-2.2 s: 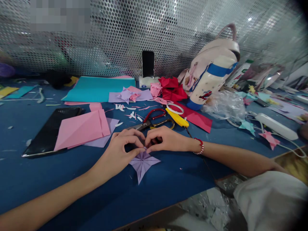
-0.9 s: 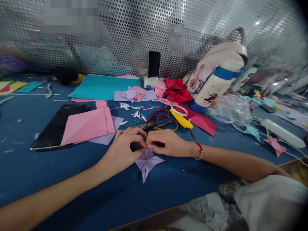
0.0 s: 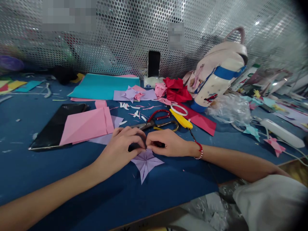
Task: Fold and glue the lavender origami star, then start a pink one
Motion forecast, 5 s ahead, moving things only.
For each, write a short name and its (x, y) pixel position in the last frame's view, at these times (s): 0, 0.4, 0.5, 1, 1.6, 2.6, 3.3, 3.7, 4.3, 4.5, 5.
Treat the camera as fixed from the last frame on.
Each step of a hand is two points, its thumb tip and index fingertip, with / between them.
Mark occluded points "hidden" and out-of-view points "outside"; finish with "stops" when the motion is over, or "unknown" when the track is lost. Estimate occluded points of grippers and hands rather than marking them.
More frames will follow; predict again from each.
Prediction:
left hand: (142, 148)/(141, 151) (145, 152)/(141, 152) (147, 154)/(142, 152) (143, 149)/(142, 151) (145, 148)/(144, 151) (144, 149)/(145, 151) (145, 156)/(145, 153) stops
right hand: (149, 147)/(150, 150) (150, 147)/(150, 150) (150, 147)/(150, 150) (150, 147)/(149, 150) (150, 155)/(150, 149) (149, 158)/(148, 150) (146, 155)/(148, 153) (146, 152)/(147, 152) (148, 155)/(146, 153) (148, 151)/(148, 152) (147, 153)/(146, 151)

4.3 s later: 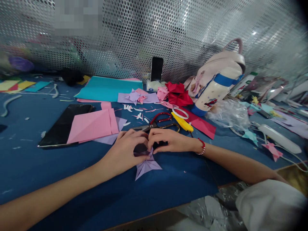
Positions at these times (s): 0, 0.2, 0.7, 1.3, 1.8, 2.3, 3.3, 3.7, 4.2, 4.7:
left hand: (150, 157)/(147, 151) (148, 157)/(148, 151) (148, 157)/(148, 151) (148, 156)/(148, 149) (148, 156)/(147, 149) (148, 156)/(146, 151) (146, 150)/(147, 150) (145, 169)/(147, 161) (146, 165)/(148, 159) (142, 163)/(148, 160)
right hand: (151, 155)/(149, 153) (151, 152)/(150, 153) (150, 154)/(149, 152) (152, 151)/(150, 151) (152, 151)/(150, 150) (152, 152)/(150, 147) (152, 152)/(151, 148) (152, 152)/(151, 147) (153, 151)/(150, 147) (150, 147)/(149, 145)

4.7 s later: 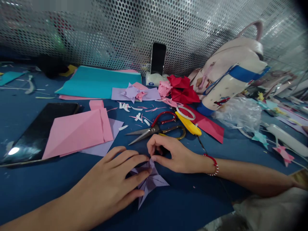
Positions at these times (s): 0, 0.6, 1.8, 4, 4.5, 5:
lavender origami star: (150, 178) (150, 178) (151, 178) (153, 169) (153, 172) (158, 177)
left hand: (145, 184)/(150, 174) (151, 195)/(153, 175) (149, 195)/(152, 176) unknown
right hand: (153, 158)/(152, 156) (154, 151)/(151, 152) (148, 160)/(147, 156) (171, 158)/(157, 154) (167, 165)/(155, 158) (164, 161)/(154, 156)

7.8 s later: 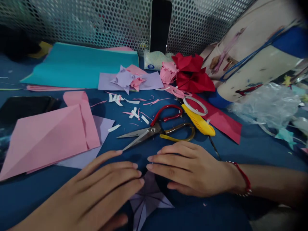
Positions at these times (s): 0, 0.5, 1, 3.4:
lavender origami star: (146, 197) (146, 200) (144, 197) (135, 185)
right hand: (165, 187)/(148, 169) (163, 201)/(149, 182) (145, 194)/(143, 174) (158, 205)/(144, 181)

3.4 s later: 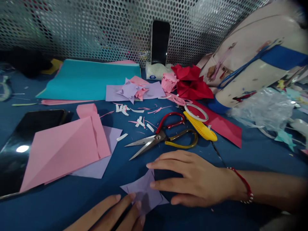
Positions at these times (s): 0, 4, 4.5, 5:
lavender origami star: (146, 192) (156, 216) (155, 213) (155, 212)
right hand: (170, 210)/(153, 188) (166, 199)/(156, 193) (167, 197)/(155, 194) (168, 194)/(155, 194)

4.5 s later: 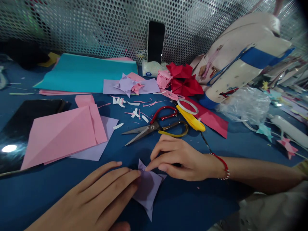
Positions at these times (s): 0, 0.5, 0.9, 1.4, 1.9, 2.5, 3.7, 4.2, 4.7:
left hand: (131, 216)/(141, 184) (127, 216)/(140, 185) (127, 215)/(140, 184) (126, 214)/(142, 185) (123, 215)/(143, 186) (127, 218)/(144, 185) (123, 226)/(141, 189) outside/(138, 194) (121, 228)/(140, 190)
right hand: (157, 171)/(147, 173) (158, 168)/(147, 173) (157, 169)/(147, 173) (155, 169)/(146, 171) (154, 173)/(145, 171) (153, 171)/(145, 171) (157, 179)/(147, 169) stops

